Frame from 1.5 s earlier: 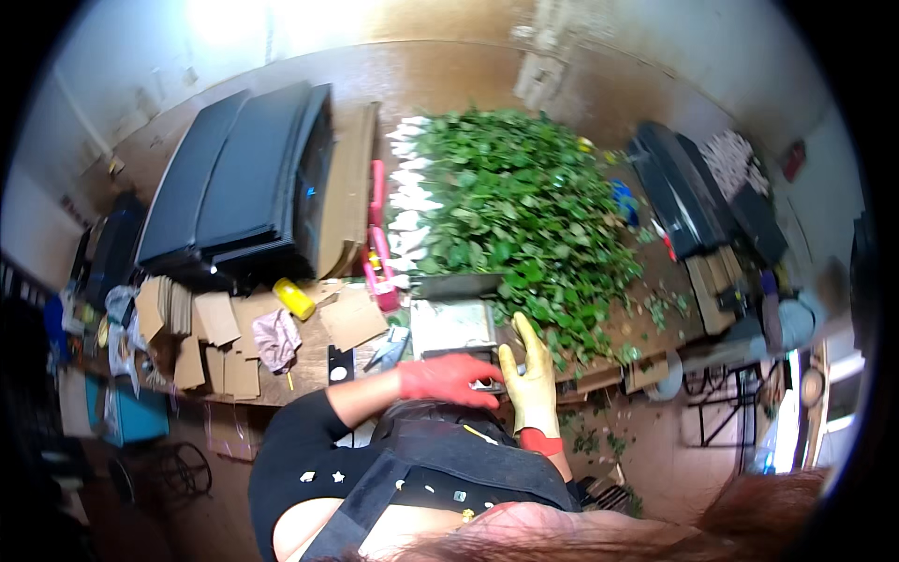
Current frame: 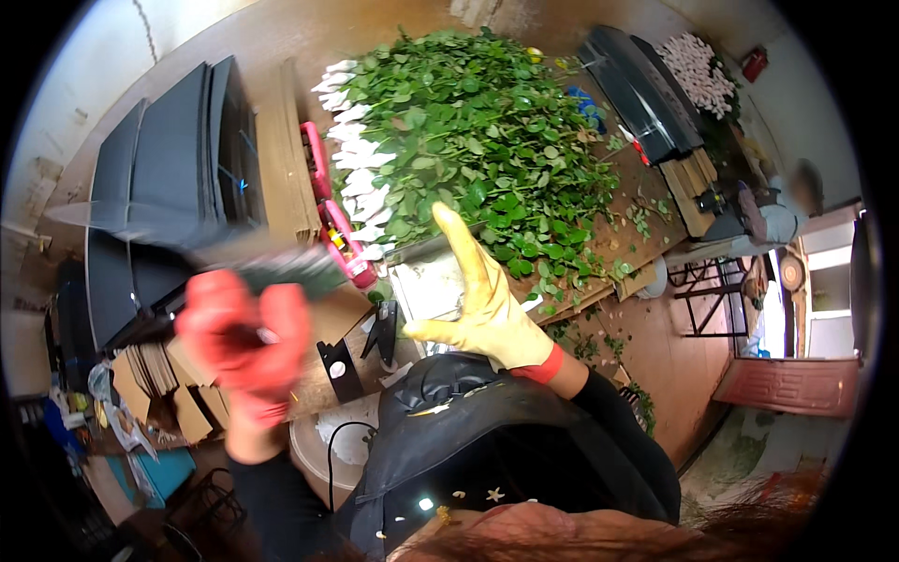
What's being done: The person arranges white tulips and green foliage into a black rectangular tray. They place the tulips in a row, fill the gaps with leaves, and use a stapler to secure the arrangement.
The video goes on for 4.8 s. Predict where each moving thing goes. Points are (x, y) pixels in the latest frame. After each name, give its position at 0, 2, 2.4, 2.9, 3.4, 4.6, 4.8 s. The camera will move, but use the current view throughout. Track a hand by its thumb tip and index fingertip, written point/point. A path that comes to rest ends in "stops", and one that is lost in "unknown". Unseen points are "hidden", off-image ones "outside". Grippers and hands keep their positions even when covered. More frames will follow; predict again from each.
black corrugated sheet: (225, 253) (442, 302) (447, 289) (451, 256) (450, 236) (464, 276) (464, 273)
small brown cardboard piece: (334, 312) (334, 312) (334, 312) (334, 312) (349, 293) (414, 296) (414, 291)
left hand: (276, 289)/(244, 307) (442, 309)/(430, 266) (443, 304)/(431, 262) (442, 282)/(438, 258) (441, 286)/(436, 261) (410, 325)/(417, 300) (413, 315)/(424, 295)
right hand: (416, 324)/(444, 208) (460, 269)/(445, 245) (448, 300)/(422, 260) (350, 322)/(331, 314) (358, 295)/(353, 289) (513, 240)/(518, 218) (524, 229)/(525, 209)

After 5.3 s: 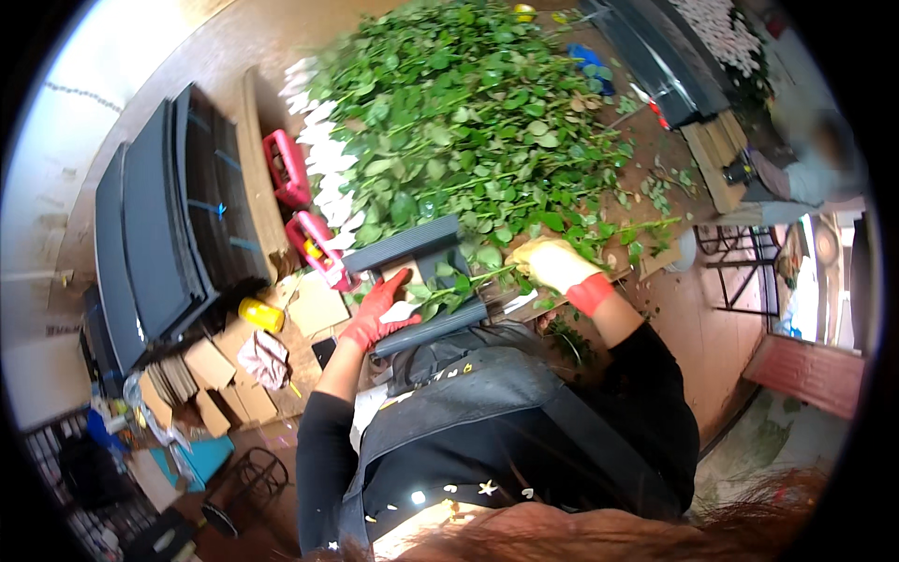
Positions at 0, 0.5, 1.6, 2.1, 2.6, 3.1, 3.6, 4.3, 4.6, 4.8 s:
white flower with leafy stem: (485, 278) (464, 288) (464, 288) (464, 288) hidden hidden hidden hidden hidden hidden
white flower with leafy stem: hidden (457, 192) (468, 272) (468, 272) hidden hidden hidden hidden hidden hidden
white flower with leafy stem: hidden hidden hidden (469, 131) (486, 255) (469, 260) hidden hidden hidden hidden
white flower with leafy stem: hidden hidden hidden hidden hidden (447, 184) (488, 225) (465, 255) stops
left hand: (419, 319)/(411, 273) (412, 321)/(413, 305) (417, 324)/(413, 292) (408, 303)/(410, 289) (414, 301)/(398, 267) (411, 300)/(406, 278) (407, 288)/(390, 263) (408, 294)/(395, 267) stops
right hand: (525, 262)/(514, 260) (492, 204)/(492, 203) (528, 233)/(525, 231) (524, 138)/(505, 124) (504, 250)/(499, 246) (473, 183)/(468, 178) (518, 218)/(519, 216) (520, 232)/(516, 230) (526, 210)/(518, 194) (474, 182)/(474, 173)

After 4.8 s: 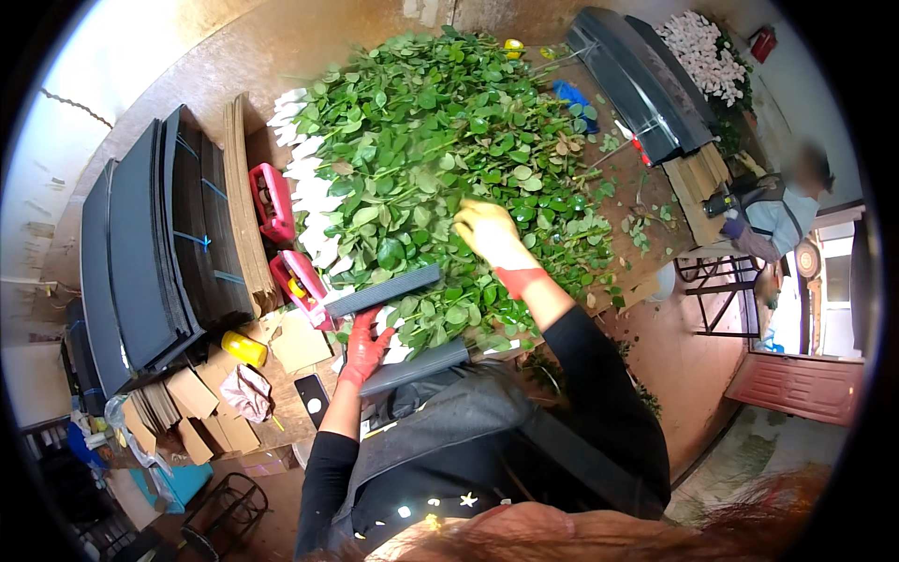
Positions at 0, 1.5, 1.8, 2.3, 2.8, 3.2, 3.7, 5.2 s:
white flower with leafy stem: (449, 221) (457, 277) (464, 271) (459, 286) (459, 290) hidden hidden hidden
left hand: (394, 332)/(380, 307) (403, 316)/(392, 302) (390, 308)/(384, 309) (375, 318)/(368, 318) (343, 325)/(349, 330) (383, 323)/(381, 322) (343, 326)/(344, 329) (395, 349)/(398, 352)
right hand: (466, 223)/(466, 215) (417, 301)/(424, 286) (422, 293)/(430, 285) (428, 297)/(424, 284) (421, 300)/(419, 289) (409, 293)/(407, 287) (410, 301)/(409, 293) (436, 341)/(435, 339)

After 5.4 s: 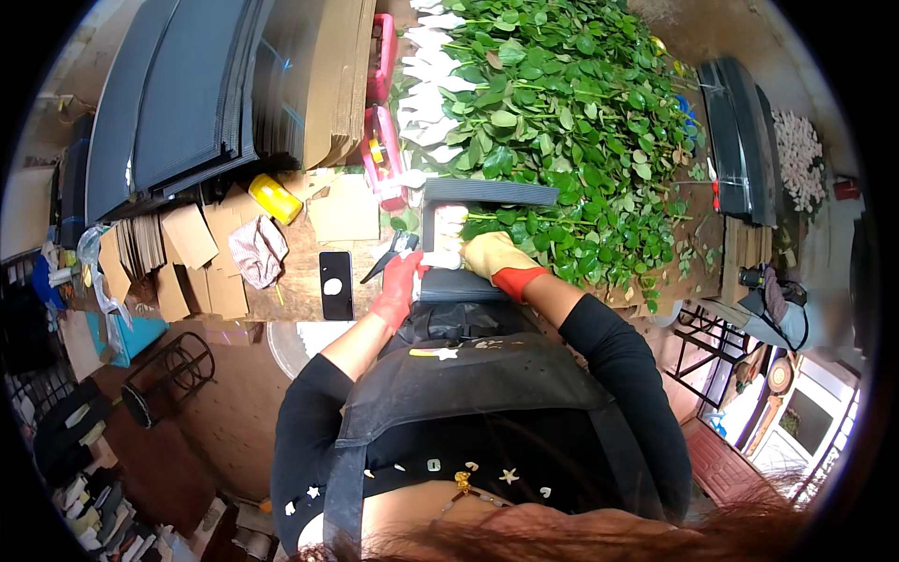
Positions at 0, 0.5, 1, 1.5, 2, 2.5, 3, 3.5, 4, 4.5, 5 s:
black stapler: (389, 256) (392, 258) (386, 262) (380, 266) (374, 270) stops
left hand: (410, 254)/(417, 263) (397, 294)/(389, 279) (447, 274)/(433, 218) (448, 261)/(425, 216) (446, 254)/(433, 220) (449, 245)/(438, 222) (452, 240)/(433, 214) (453, 235)/(430, 207) (451, 221)/(429, 206) (450, 224)/(434, 211) (453, 226)/(434, 214)
right hand: (475, 265)/(475, 261) (471, 262)/(471, 259) (469, 253)/(474, 241) (452, 247)/(462, 245) (452, 227)/(465, 234) (449, 226)/(467, 233) (465, 223)/(466, 213) (468, 226)/(469, 223) (463, 214)/(469, 209) (455, 198)/(460, 193) (462, 221)/(458, 209)

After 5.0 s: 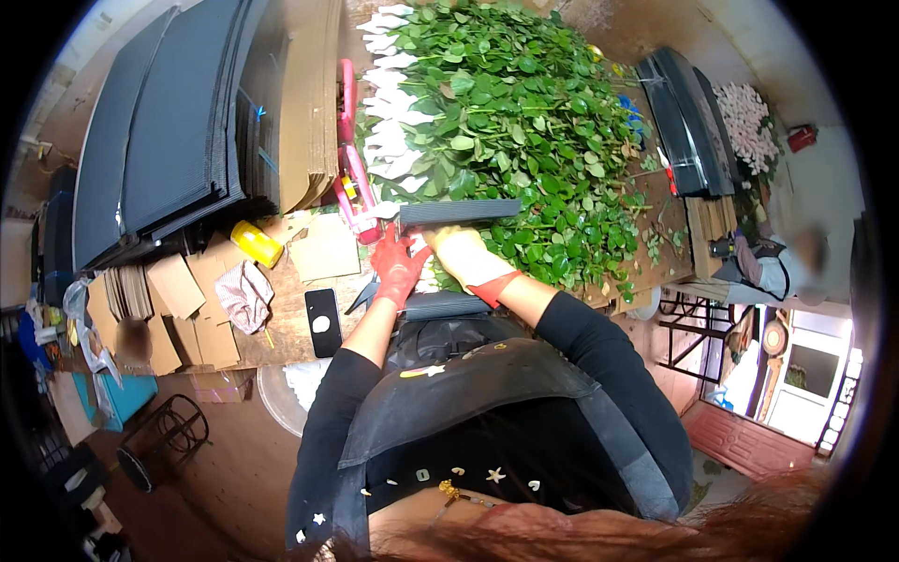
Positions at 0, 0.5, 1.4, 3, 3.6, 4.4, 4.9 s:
black corrugated sheet: (171, 112) (171, 112) (479, 135) (453, 212) (448, 204) (444, 213) (446, 212)
small brown cardboard piece: (324, 249) (324, 249) (324, 249) (324, 249) (389, 254) (432, 259) (429, 256)
left hand: (430, 252)/(411, 244) (422, 255)/(397, 232) (426, 256)/(413, 231) (451, 277)/(448, 240) (444, 275)/(449, 250) (419, 277)/(429, 264) (414, 276)/(421, 265)
right hand: (439, 245)/(434, 235) (443, 243)/(427, 226) (495, 232)/(490, 225) (342, 251)/(341, 243) (412, 254)/(412, 251) (446, 255)/(461, 272) (504, 182)/(495, 146)

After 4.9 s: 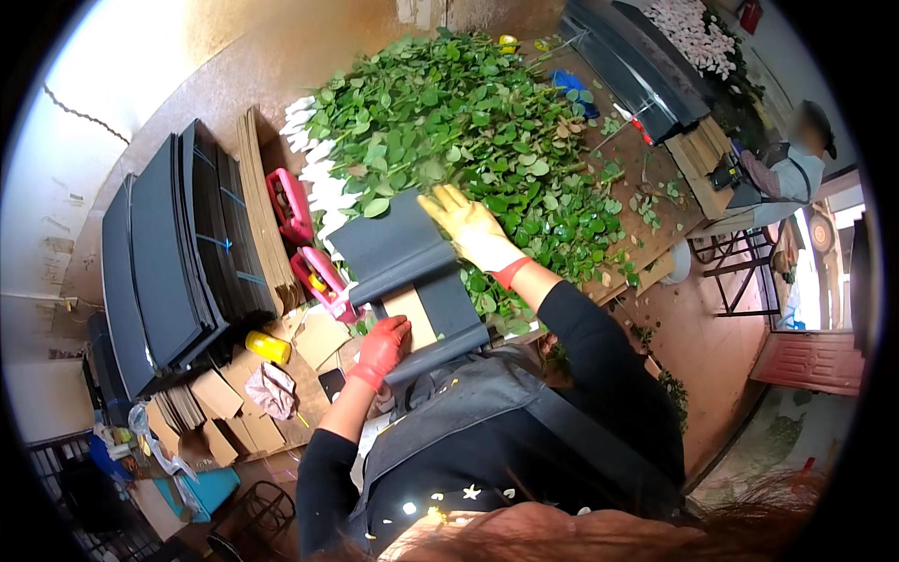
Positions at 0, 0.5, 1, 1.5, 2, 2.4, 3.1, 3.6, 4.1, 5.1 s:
white flower with leafy stem: hidden (432, 191) (387, 156) (467, 183) (425, 205) (414, 258) (467, 320) stops
white flower with leafy stem: hidden hidden hidden (472, 246) (472, 246) (472, 246) (472, 246) (470, 292) (472, 304) (472, 304)
left hand: (406, 336)/(410, 325) (406, 344)/(410, 328) (414, 336)/(415, 324) (414, 334)/(414, 322) (415, 335)/(415, 322) (419, 339)/(415, 320) (420, 348)/(416, 336) (419, 347)/(402, 302) (420, 351)/(416, 327) (413, 337)/(406, 312)
right hand: (453, 222)/(428, 194) (450, 199)/(449, 197) (445, 153)/(424, 142) (505, 186)/(502, 173) (441, 211)/(428, 183) (465, 244)/(431, 245) (502, 206)/(490, 187) (505, 288)/(493, 285) (447, 197)/(437, 179) (459, 199)/(452, 188)

